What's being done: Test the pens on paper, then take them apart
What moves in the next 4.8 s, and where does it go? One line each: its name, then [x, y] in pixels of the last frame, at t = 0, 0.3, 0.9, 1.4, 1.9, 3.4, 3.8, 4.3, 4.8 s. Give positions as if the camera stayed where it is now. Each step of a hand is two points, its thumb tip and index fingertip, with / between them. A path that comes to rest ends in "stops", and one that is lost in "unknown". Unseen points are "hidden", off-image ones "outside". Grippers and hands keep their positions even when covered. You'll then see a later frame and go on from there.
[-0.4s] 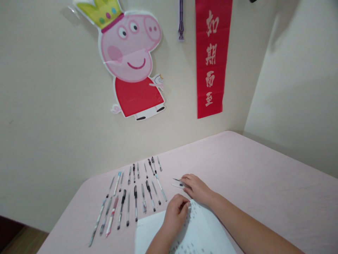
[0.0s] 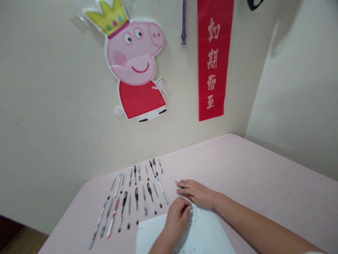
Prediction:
disassembled clear pen parts: [178, 184] [179, 182] [189, 163] hidden hidden [203, 148] stops
left hand: [189, 207]/[191, 210] [189, 207]/[191, 210] [189, 208]/[192, 211] [189, 208]/[192, 211] [188, 209]/[192, 210] [188, 208]/[192, 211] [188, 208]/[192, 210] [180, 198]/[183, 210] [168, 192]/[172, 199]
right hand: [186, 196]/[176, 192] [188, 194]/[176, 189] [194, 174]/[185, 168] [202, 156]/[195, 150] [204, 154]/[199, 148] [205, 154]/[208, 154] [205, 153]/[207, 152] [187, 175]/[184, 176] [172, 206]/[167, 201]

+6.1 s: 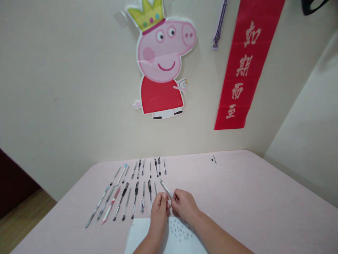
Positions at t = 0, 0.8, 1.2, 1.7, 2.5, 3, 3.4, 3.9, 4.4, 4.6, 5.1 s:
white pen barrel: [168, 193] [169, 216] [169, 220] [172, 223] [175, 221] [175, 218] [174, 215] stops
blue-tipped pen cap: [162, 183] [162, 193] [167, 192] [172, 193] [175, 193] hidden hidden hidden hidden hidden hidden
right hand: [172, 199]/[174, 202] [170, 199]/[173, 205] [170, 193]/[169, 193] [171, 192]/[171, 197] [177, 195]/[173, 193] [172, 192]/[174, 194] stops

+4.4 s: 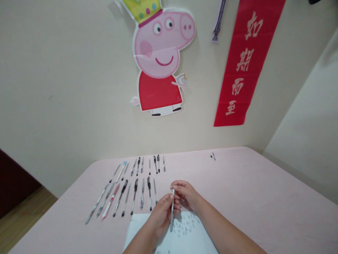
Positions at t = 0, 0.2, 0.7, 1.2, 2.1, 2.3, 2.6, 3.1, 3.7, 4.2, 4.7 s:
black pen refill: hidden hidden hidden hidden hidden hidden [172, 186] [171, 186] [170, 185] [175, 183] [191, 182]
right hand: [173, 187]/[172, 188] [172, 187]/[173, 188] [172, 188]/[173, 189] [172, 187]/[172, 189] [173, 185]/[173, 187] [176, 182]/[175, 184] [176, 185]/[174, 184] [178, 187]/[176, 188] [177, 183]/[175, 185] [178, 182]/[173, 179] [190, 173]/[191, 166]

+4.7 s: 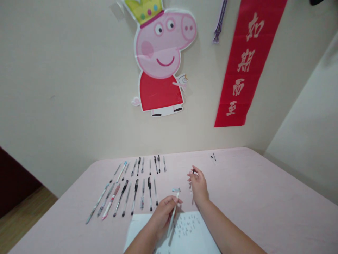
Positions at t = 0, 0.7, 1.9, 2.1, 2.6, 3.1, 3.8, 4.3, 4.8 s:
white pen barrel: [173, 215] [178, 200] [167, 189] [170, 183] [197, 161] hidden hidden [202, 159] [202, 159]
black pen refill: [192, 182] [177, 184] [172, 182] [174, 179] hidden hidden hidden [205, 157] [205, 157]
left hand: [178, 198]/[180, 204] [171, 192]/[171, 195] [182, 202]/[177, 210] [182, 201]/[178, 210] [182, 201]/[178, 210] [181, 202]/[178, 209] [181, 201]/[178, 209] [182, 201]/[179, 210] [183, 206]/[179, 213]
right hand: [190, 173]/[192, 167] [179, 183]/[177, 185] [176, 205]/[166, 192] [180, 197]/[169, 184] [201, 168]/[195, 160] [203, 161]/[198, 154] [204, 160]/[199, 153] [193, 177]/[185, 170] [193, 183]/[185, 177]

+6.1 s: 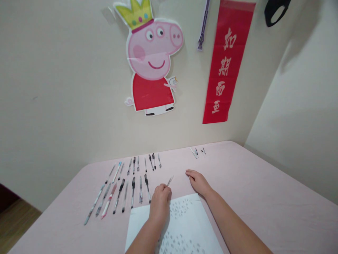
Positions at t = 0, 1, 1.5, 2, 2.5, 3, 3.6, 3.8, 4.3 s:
clear pen with black end: [167, 185] [172, 190] [165, 198] [165, 199] [164, 198] [169, 189] [166, 191] [165, 184] [169, 183]
clear pen cap: [171, 179] [178, 185] [176, 189] [176, 189] [176, 189] [180, 182] [178, 182] hidden hidden
left hand: [168, 194]/[172, 195] [172, 193]/[175, 190] [172, 194]/[175, 196] [172, 196]/[175, 197] [173, 192]/[174, 191] [170, 189]/[173, 189] [160, 181]/[163, 182] [158, 182]/[161, 181] [166, 184]/[165, 181]
right hand: [191, 177]/[184, 174] [180, 185]/[177, 180] [176, 190]/[176, 189] [175, 191]/[176, 191] [176, 189]/[177, 189] [182, 179]/[181, 180] [182, 178]/[179, 178] [181, 177]/[179, 180] [180, 178]/[183, 188]

